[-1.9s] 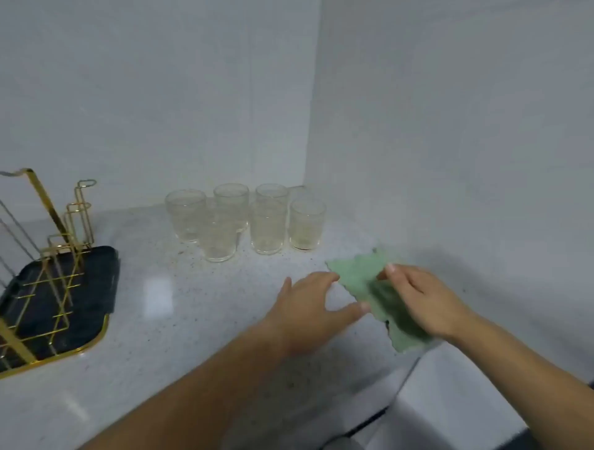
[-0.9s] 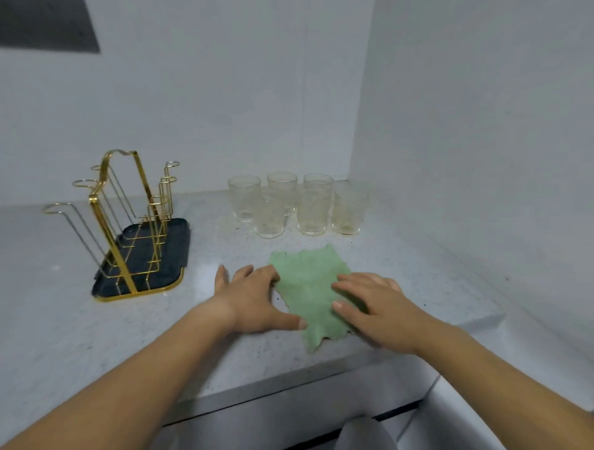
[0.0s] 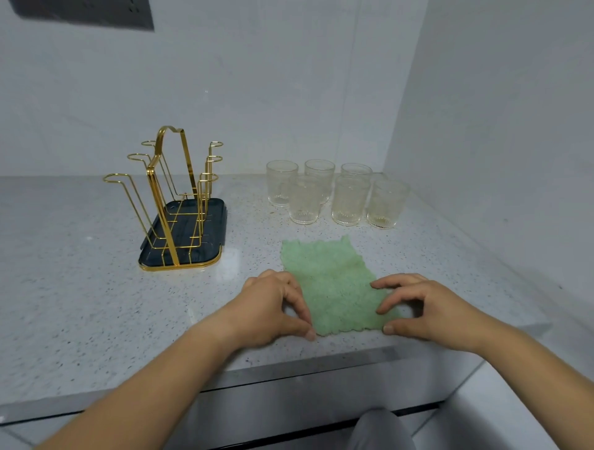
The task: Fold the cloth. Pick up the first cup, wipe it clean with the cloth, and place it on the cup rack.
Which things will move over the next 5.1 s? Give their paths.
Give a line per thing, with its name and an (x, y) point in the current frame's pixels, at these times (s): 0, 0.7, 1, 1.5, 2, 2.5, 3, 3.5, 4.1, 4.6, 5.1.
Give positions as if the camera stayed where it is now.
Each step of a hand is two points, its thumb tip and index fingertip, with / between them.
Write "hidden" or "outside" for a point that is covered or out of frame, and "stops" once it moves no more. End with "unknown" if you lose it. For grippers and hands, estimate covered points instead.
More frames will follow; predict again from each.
green and pink cloth: (334, 286) (333, 259) (325, 261) (326, 263) (435, 222) (415, 207) (418, 208) (358, 217) (279, 208) (288, 198) (297, 198)
clear patterned glass cup: (386, 202) (386, 202) (386, 202) (386, 202) (386, 202) (389, 198) (397, 199) (334, 215) (267, 205) (277, 214) (284, 221)
left hand: (322, 336)/(314, 322) (305, 241)/(295, 250) (301, 238)/(285, 243) (316, 243)/(298, 240) (379, 209)/(369, 212) (400, 201)/(377, 197) (404, 212)/(386, 194) (342, 209)/(327, 199) (264, 181)/(270, 190) (272, 196)/(282, 201) (287, 208)/(295, 210)
right hand: (382, 334)/(376, 317) (352, 234)/(354, 239) (331, 237)/(336, 233) (338, 262)/(344, 249) (449, 206)/(437, 207) (422, 191)/(411, 199) (428, 193)/(420, 203) (354, 200)/(352, 214) (265, 207)/(287, 180) (302, 174)/(282, 207) (301, 167)/(278, 176)

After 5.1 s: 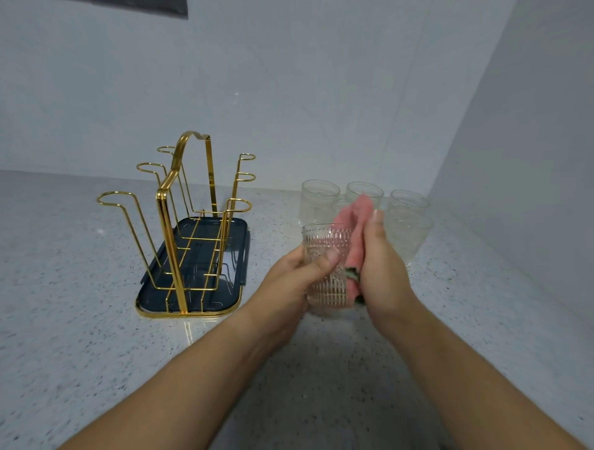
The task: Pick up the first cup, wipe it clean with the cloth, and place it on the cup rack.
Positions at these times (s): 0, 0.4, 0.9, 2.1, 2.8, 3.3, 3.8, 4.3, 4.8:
green and pink cloth: (355, 243) (340, 287) (340, 280) (340, 286) (339, 296) (367, 263) (378, 272) (375, 271) (368, 275)
clear patterned glass cup: (329, 265) (321, 261) (320, 262) (321, 265) (325, 264) (338, 264) (337, 267) (334, 271) (340, 279)
left hand: (339, 255)/(344, 252) (330, 235)/(328, 244) (313, 235)/(349, 243) (325, 236)/(336, 247) (302, 236)/(354, 246) (333, 246)/(348, 245) (335, 244)/(344, 244) (325, 243)/(345, 244) (339, 245)/(360, 256)
right hand: (370, 204)/(327, 208) (349, 272)/(360, 229) (342, 262)/(346, 222) (354, 245)/(327, 233) (361, 261)/(342, 235) (391, 219)/(347, 223) (388, 231)/(354, 234) (395, 260)/(370, 248) (371, 283)/(355, 272)

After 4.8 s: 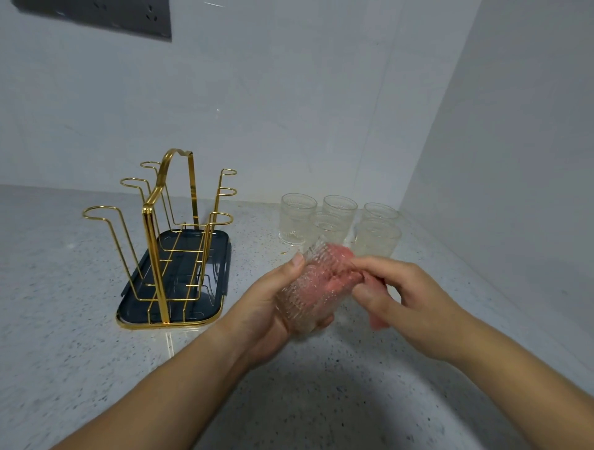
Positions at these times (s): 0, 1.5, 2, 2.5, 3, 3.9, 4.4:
green and pink cloth: (339, 280) (329, 300) (323, 298) (325, 302) (310, 294) (329, 301) (315, 306)
clear patterned glass cup: (316, 286) (323, 290) (322, 289) (333, 288) (321, 290) (334, 292) (327, 302)
left hand: (313, 254)/(333, 264) (309, 254)/(333, 280) (307, 255)/(314, 277) (318, 262)/(331, 275) (302, 252)/(321, 293) (308, 254)/(337, 313) (317, 261)/(327, 308)
right hand: (341, 287)/(328, 278) (320, 334)/(295, 305) (304, 319)/(289, 310) (331, 280)/(316, 303) (305, 325)/(291, 318) (326, 321)/(304, 318) (316, 350)/(297, 336)

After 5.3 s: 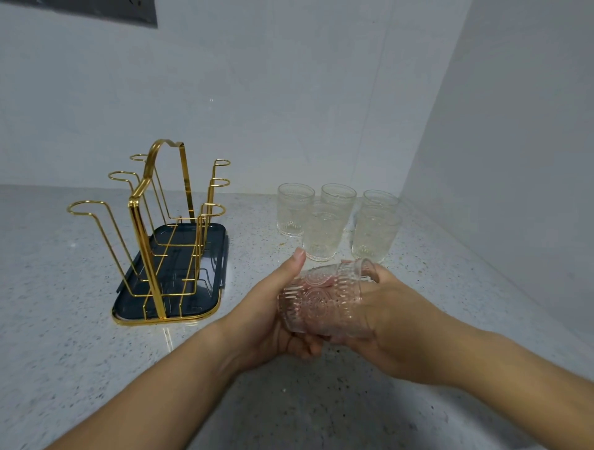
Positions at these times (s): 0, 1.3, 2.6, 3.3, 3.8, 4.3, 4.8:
green and pink cloth: (320, 299) (344, 277) (338, 277) (339, 280) (343, 295) (333, 303) (354, 291)
clear patterned glass cup: (327, 299) (325, 279) (315, 273) (318, 274) (332, 277) (319, 277) (330, 275)
left hand: (308, 248)/(346, 304) (325, 263)/(323, 274) (296, 249)/(299, 261) (304, 250)/(305, 260) (304, 241)/(341, 287) (300, 245)/(327, 281) (320, 261)/(320, 272)
right hand: (328, 332)/(302, 333) (332, 276)/(332, 278) (335, 254)/(317, 264) (347, 258)/(321, 268) (354, 289)/(337, 287) (339, 307)/(322, 308) (365, 277)/(340, 270)

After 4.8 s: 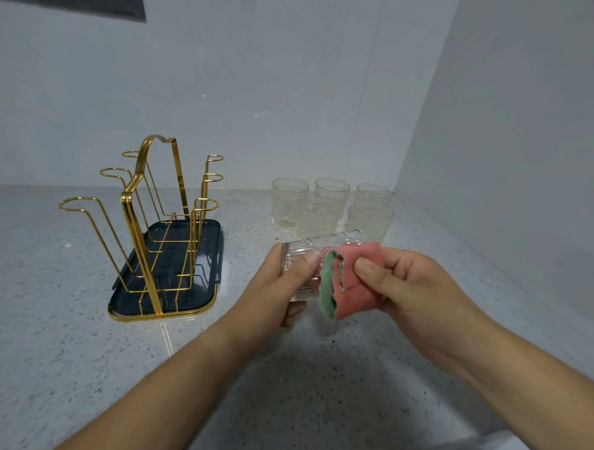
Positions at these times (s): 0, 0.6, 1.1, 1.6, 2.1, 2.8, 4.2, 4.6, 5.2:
green and pink cloth: (347, 281) (358, 292) (360, 294) (380, 272) (341, 277) (333, 271) (371, 275) (365, 312) (394, 309)
clear patterned glass cup: (323, 266) (336, 277) (333, 283) (301, 250) (302, 249) (295, 242) (296, 247) (309, 261) (313, 265)
left hand: (313, 252)/(314, 264) (340, 269)/(336, 271) (319, 251)/(344, 296) (313, 257)/(319, 250) (322, 275)/(313, 246) (327, 270)/(309, 238) (323, 272)/(299, 234) (326, 284)/(311, 249) (336, 287)/(309, 237)
right hand: (357, 267)/(333, 261) (366, 280)/(351, 282) (380, 302)/(371, 309) (410, 245)/(383, 235) (353, 242)/(309, 239) (350, 243)/(309, 239) (387, 250)/(362, 255) (374, 333)/(361, 316) (355, 257)/(307, 267)

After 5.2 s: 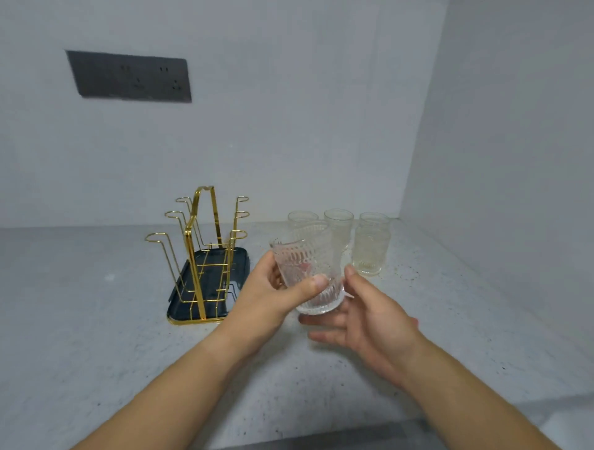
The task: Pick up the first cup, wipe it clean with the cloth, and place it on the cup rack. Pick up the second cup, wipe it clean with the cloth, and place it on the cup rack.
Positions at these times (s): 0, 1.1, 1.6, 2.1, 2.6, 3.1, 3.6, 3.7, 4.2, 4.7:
clear patterned glass cup: (309, 269) (164, 156) (176, 188) (184, 207) (185, 217) stops
left hand: (327, 286)/(311, 254) (172, 151)/(165, 122) (173, 181)/(168, 164) (182, 200)/(176, 185) (183, 210)/(179, 196) (181, 211)/(177, 199) (165, 170)/(163, 167) (177, 156)/(176, 150) (312, 219)/(303, 208) (337, 255)/(312, 239)
right hand: (343, 267)/(310, 276) (147, 130)/(162, 112) (152, 162)/(169, 154) (172, 175)/(179, 181) (179, 179)/(187, 192) (179, 175)/(187, 187) (248, 150)/(245, 160) (282, 157)/(279, 167) (365, 241)/(361, 239) (348, 231)/(336, 236)

